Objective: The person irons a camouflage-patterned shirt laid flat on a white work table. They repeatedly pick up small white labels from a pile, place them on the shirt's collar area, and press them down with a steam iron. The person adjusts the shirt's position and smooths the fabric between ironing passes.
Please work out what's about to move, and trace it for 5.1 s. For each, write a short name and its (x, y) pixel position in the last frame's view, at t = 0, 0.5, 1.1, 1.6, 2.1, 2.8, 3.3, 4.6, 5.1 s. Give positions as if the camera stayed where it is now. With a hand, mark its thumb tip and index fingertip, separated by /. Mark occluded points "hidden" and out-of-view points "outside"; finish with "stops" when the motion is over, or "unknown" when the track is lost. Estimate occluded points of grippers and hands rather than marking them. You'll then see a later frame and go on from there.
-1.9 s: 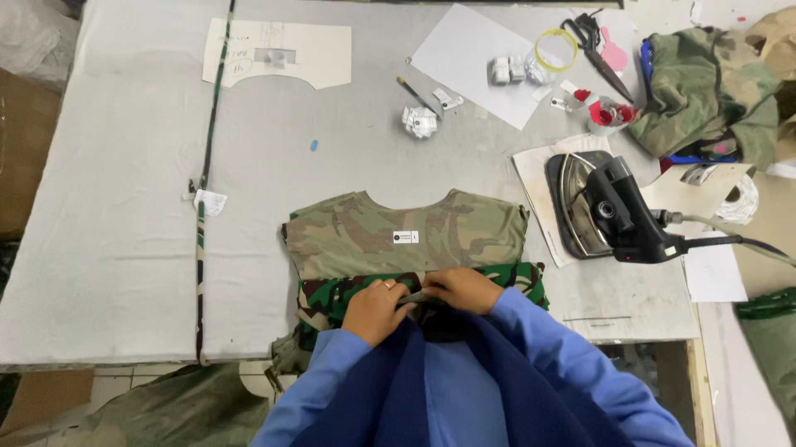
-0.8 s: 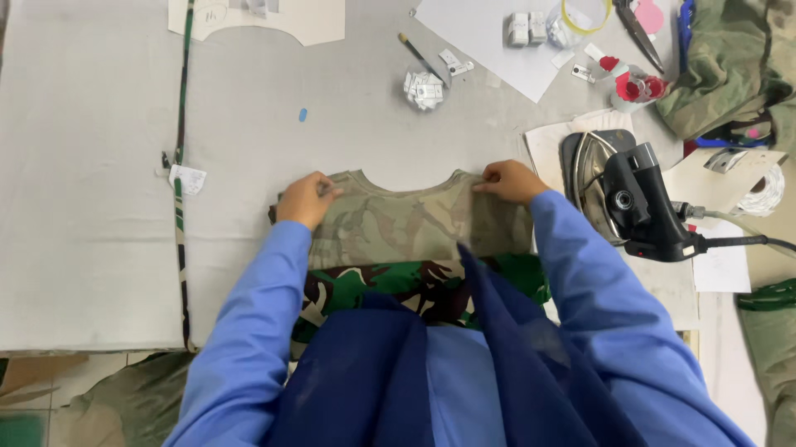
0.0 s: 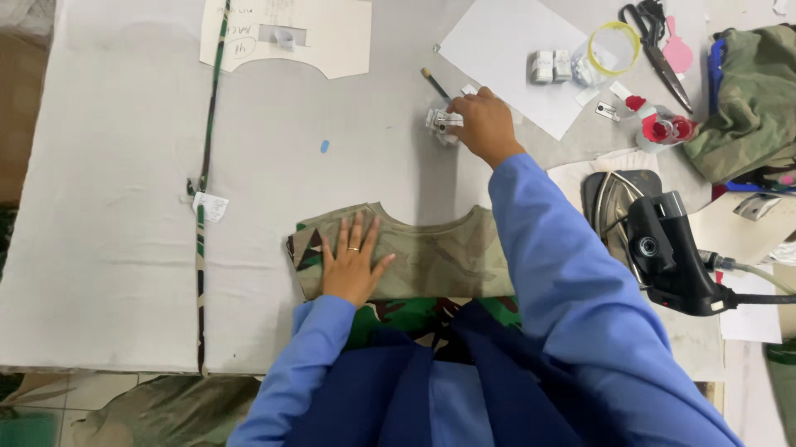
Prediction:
black steam iron: (655, 243) (655, 243) (655, 243) (655, 243) (611, 231) (601, 236) (654, 246) stops
left hand: (391, 254)/(377, 219) (378, 244)/(353, 212) (409, 257)/(357, 214) (408, 255)/(367, 215) (334, 225)/(323, 221) (324, 224)/(323, 225) (385, 275)/(371, 263) (360, 342)/(355, 340) (371, 306)/(368, 299)
right hand: (452, 131)/(455, 114) (425, 257)/(429, 252) (431, 259)/(460, 245) (443, 254)/(471, 237) (578, 212)/(600, 189) (569, 207)/(586, 192) (435, 316)/(441, 283) (509, 335)/(505, 322) (506, 307)/(510, 272)

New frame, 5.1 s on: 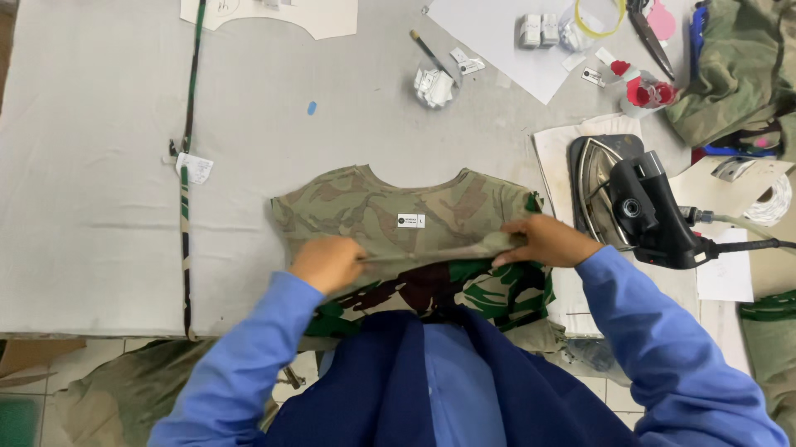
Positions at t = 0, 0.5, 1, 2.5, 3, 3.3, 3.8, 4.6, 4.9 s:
black steam iron: (637, 205) (637, 205) (637, 205) (637, 205) (637, 205) (644, 201) (470, 208) (626, 196) (636, 200)
left hand: (363, 269)/(359, 263) (344, 191)/(330, 189) (395, 232)/(392, 193) (399, 223)/(347, 180) (399, 225)/(348, 180) (360, 201)/(325, 171) (319, 187)/(304, 166) (322, 216)/(308, 195) (410, 263)/(413, 251)
right hand: (496, 266)/(499, 235) (492, 184)/(493, 180) (442, 95)/(448, 84) (423, 223)/(451, 211) (422, 224)/(449, 210) (594, 164)/(632, 140) (430, 231)/(438, 201) (611, 161)/(651, 154) (425, 308)/(423, 285)

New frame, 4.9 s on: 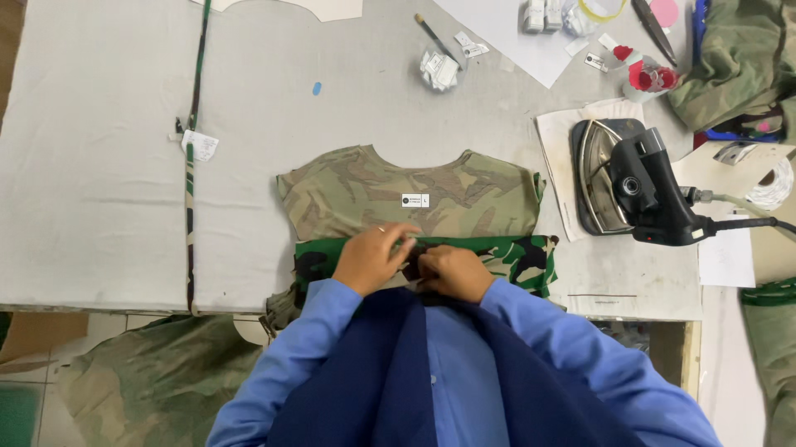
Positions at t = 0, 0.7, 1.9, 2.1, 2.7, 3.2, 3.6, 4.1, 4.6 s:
small white label: hidden hidden hidden hidden (450, 61) (411, 156) (415, 168) (409, 165) (405, 175)
left hand: (411, 240)/(414, 229) (358, 259)/(360, 255) (372, 203)/(350, 167) (362, 201)/(334, 163) (392, 238)/(381, 239) (400, 162)/(405, 156) (407, 167)/(407, 169) (401, 158)/(405, 168) (403, 162)/(409, 171)
right hand: (425, 289)/(424, 266) (492, 257)/(483, 240) (446, 83)/(454, 67) (461, 78)/(457, 71) (454, 65)/(455, 59) (410, 158)/(409, 136) (429, 158)/(426, 150) (417, 166)/(417, 144) (414, 175)/(412, 168)

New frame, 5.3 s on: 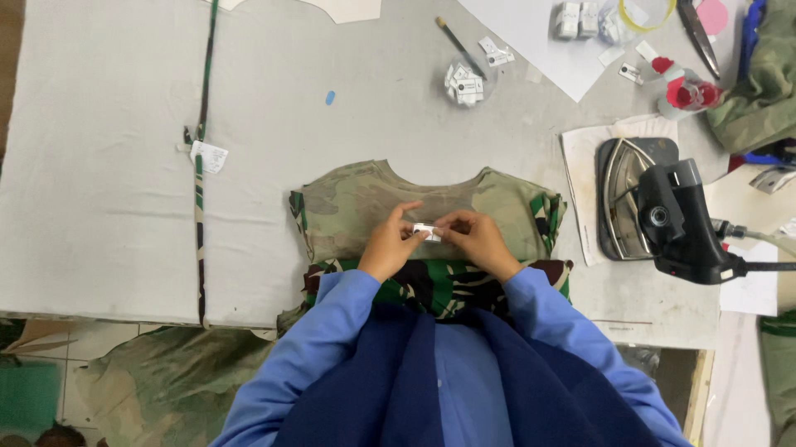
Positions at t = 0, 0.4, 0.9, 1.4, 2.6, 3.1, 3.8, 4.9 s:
left hand: (426, 233)/(419, 203) (414, 225)/(368, 182) (420, 227)/(372, 176) (367, 200)/(338, 169) (353, 215)/(340, 198) (441, 300)/(432, 278) (355, 192)/(343, 186) (394, 218)/(399, 188)
right hand: (436, 233)/(436, 223) (448, 228)/(469, 219) (445, 228)/(470, 215) (662, 173)/(701, 161) (656, 181)/(686, 201) (449, 276)/(454, 280) (486, 285)/(487, 257) (487, 212)/(503, 187)

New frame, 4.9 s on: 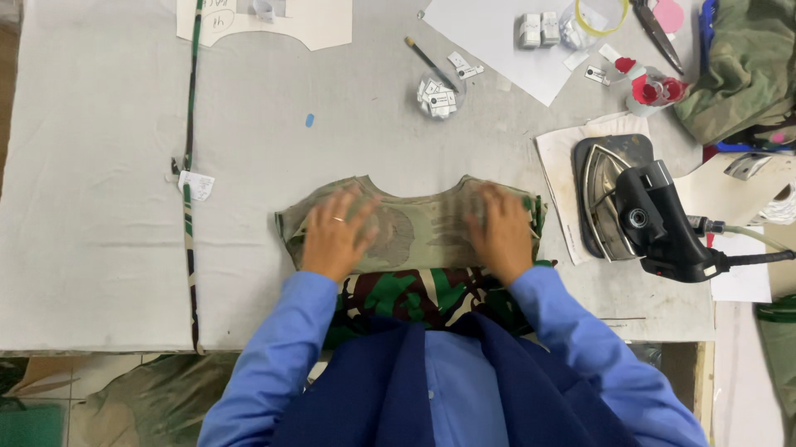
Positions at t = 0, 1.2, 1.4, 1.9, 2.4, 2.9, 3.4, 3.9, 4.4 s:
black steam iron: (645, 215) (645, 215) (645, 215) (645, 215) (635, 204) (407, 227) (630, 205) (642, 206) (642, 206)
left hand: (376, 228)/(378, 198) (381, 226)/(342, 199) (402, 232)/(351, 194) (403, 233)/(356, 191) (323, 206)/(311, 192) (327, 204)/(312, 208) (322, 206)/(309, 209) (429, 311)/(420, 292) (353, 293)/(353, 279)
right hand: (466, 215)/(479, 190) (438, 229)/(460, 218) (429, 233)/(457, 219) (426, 233)/(455, 219) (636, 170)/(665, 174) (373, 254)/(373, 217) (621, 167)/(650, 172) (429, 295)/(434, 291) (507, 285)/(503, 276)

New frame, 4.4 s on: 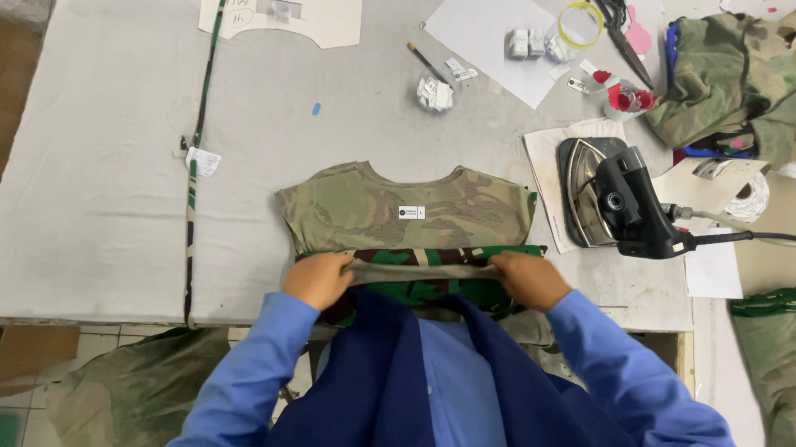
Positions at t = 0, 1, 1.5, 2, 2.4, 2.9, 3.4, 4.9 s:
small white label: hidden hidden hidden (460, 89) (400, 173) (411, 192) (399, 184) (409, 220)
left hand: (351, 271)/(351, 261) (337, 195)/(336, 172) (374, 215)/(357, 184) (374, 214)/(357, 183) (394, 164)/(400, 161) (402, 168)/(413, 180) (393, 176)/(397, 180) (397, 222)/(352, 179)
right hand: (497, 275)/(493, 266) (478, 190)/(490, 179) (448, 105)/(451, 95) (464, 78)/(468, 82) (399, 164)/(405, 142) (413, 181)/(408, 164) (415, 168)/(419, 164) (417, 222)/(441, 209)

